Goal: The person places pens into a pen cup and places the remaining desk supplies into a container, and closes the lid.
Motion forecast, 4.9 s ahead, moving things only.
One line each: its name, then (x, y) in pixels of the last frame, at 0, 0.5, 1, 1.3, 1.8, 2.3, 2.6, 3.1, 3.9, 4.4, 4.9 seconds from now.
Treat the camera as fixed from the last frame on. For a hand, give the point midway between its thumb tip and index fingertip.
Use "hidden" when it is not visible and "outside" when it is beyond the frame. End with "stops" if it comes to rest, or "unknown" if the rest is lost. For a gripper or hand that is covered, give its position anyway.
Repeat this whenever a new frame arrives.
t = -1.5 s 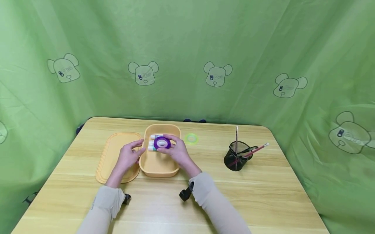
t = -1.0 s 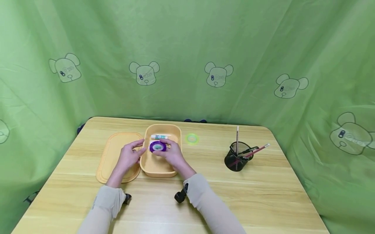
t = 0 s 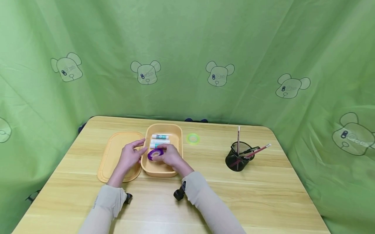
right hand: (164, 152) (164, 154) (164, 153) (165, 153) (165, 154) (166, 153) (166, 153) (166, 153) (168, 151) (173, 141) (201, 130)

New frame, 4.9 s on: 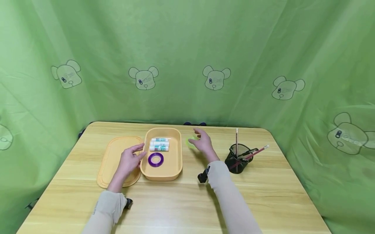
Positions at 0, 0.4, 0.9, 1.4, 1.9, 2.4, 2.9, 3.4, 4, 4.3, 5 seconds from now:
light green tape roll: (192, 141) (193, 141) (192, 142) (193, 141) (194, 138) (192, 136) (181, 140) (167, 146) (158, 153) (155, 159) (153, 166)
right hand: (200, 133) (202, 140) (202, 141) (203, 139) (203, 137) (201, 135) (191, 139) (177, 145) (168, 151) (163, 157) (161, 165)

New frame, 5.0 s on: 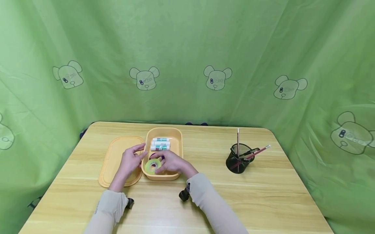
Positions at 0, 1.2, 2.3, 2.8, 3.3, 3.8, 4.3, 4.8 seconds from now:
left hand: (156, 147) (156, 147) (156, 147) (156, 147) (156, 147) (129, 150) (118, 159) (118, 155)
right hand: (162, 165) (165, 166) (166, 158) (189, 140) stops

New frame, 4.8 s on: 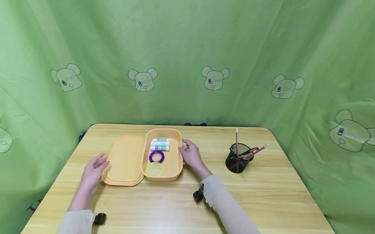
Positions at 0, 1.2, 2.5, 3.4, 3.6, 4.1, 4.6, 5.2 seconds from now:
orange container lid: (124, 160) (125, 155) (141, 144) (149, 146) (149, 147) (149, 149) (153, 151) (155, 151)
left hand: (117, 156) (119, 160) (148, 150) (168, 157) (170, 160) (173, 164) (178, 166) (173, 159)

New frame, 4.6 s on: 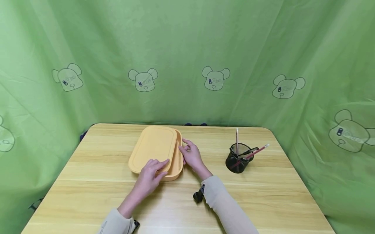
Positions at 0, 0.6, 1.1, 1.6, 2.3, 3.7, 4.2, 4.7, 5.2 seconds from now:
orange container lid: (154, 151) (155, 151) (156, 151) (156, 151) (161, 149) (162, 151) stops
left hand: (178, 165) (173, 159) (143, 146) (147, 149) (152, 149) (155, 150) stops
right hand: (189, 142) (190, 141) (186, 146) (183, 149) (188, 145) (189, 145) stops

